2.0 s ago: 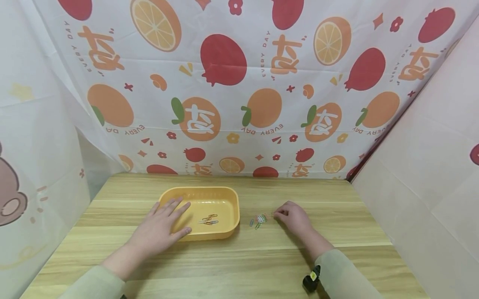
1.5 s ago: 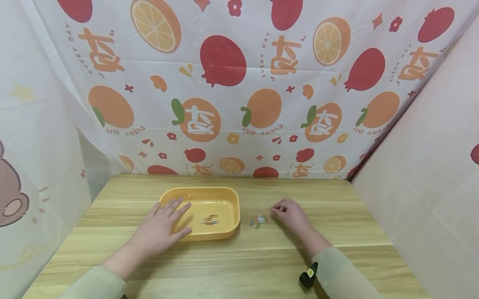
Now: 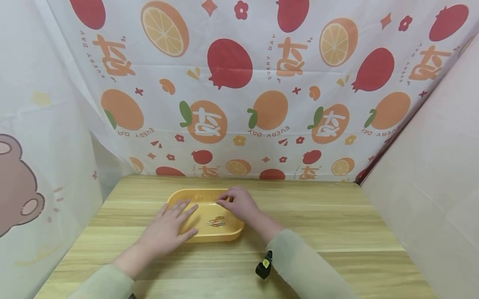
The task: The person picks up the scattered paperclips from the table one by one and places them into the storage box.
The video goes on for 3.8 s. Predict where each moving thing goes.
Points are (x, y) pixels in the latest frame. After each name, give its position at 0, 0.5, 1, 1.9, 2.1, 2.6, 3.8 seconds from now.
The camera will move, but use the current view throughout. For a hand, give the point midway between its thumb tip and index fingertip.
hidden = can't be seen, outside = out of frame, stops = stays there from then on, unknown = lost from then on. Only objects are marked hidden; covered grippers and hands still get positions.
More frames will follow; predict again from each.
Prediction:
pink paperclip: (215, 201) (212, 213) (211, 218) hidden hidden hidden hidden
right hand: (203, 203) (201, 215) (200, 219) (197, 210) (197, 207) (208, 200) (259, 218)

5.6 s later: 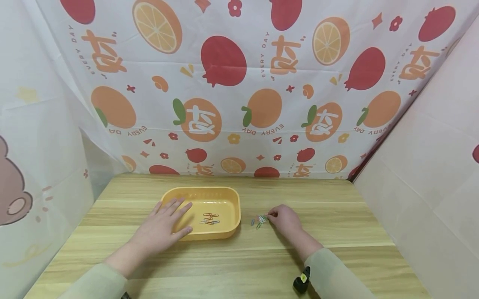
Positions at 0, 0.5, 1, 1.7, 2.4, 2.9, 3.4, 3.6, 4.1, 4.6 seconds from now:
red paperclip: (267, 216) (267, 216) (267, 214) (265, 208) (245, 200) (223, 198) (203, 202) (202, 205) (202, 216) (203, 219)
right hand: (254, 218) (255, 220) (256, 217) (253, 211) (234, 202) (210, 201) (191, 205) (190, 208) (189, 219) (190, 222)

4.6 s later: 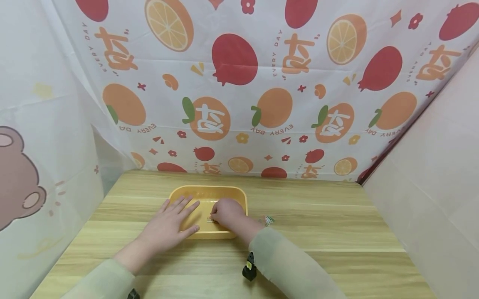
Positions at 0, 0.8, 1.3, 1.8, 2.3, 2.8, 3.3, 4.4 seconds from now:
right hand: (198, 221) (195, 213) (195, 208) (200, 202) (220, 196) (246, 204) (264, 213) (260, 221)

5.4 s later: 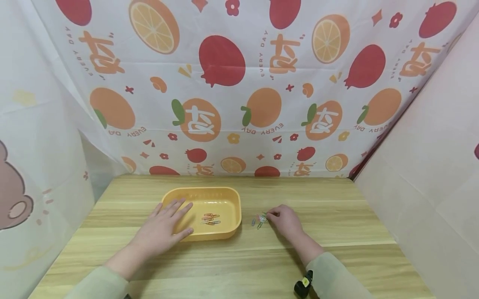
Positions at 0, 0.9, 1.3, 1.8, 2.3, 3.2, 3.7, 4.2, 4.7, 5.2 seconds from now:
green paperclip: (265, 214) (257, 205) (243, 200) (219, 198) (213, 200) (209, 211) stops
right hand: (254, 217) (247, 207) (232, 202) (208, 200) (201, 202) (198, 213) (201, 214) (198, 212) (197, 207) (208, 200)

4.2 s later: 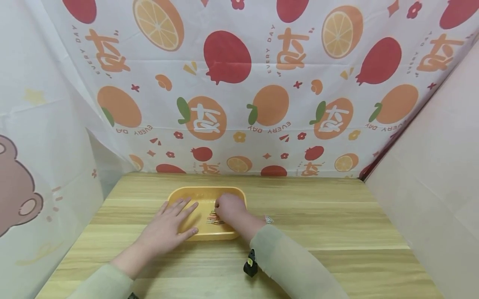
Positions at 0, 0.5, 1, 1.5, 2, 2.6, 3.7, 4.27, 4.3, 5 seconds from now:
right hand: (203, 211) (202, 206) (213, 199) (239, 207) (259, 220) stops

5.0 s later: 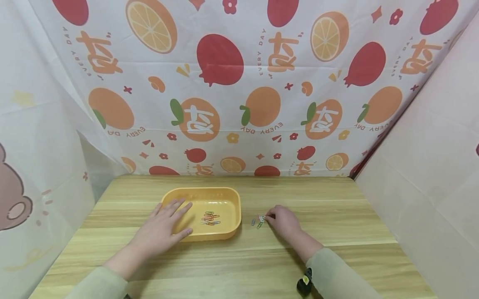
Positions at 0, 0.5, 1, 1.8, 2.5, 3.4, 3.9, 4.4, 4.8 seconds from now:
white paperclip: (265, 217) (265, 217) (267, 210) (256, 201) (220, 195) (212, 207) (213, 212) (213, 212) hidden
right hand: (253, 221) (254, 220) (257, 213) (245, 203) (209, 197) (199, 210) (204, 214) (203, 212) (199, 208)

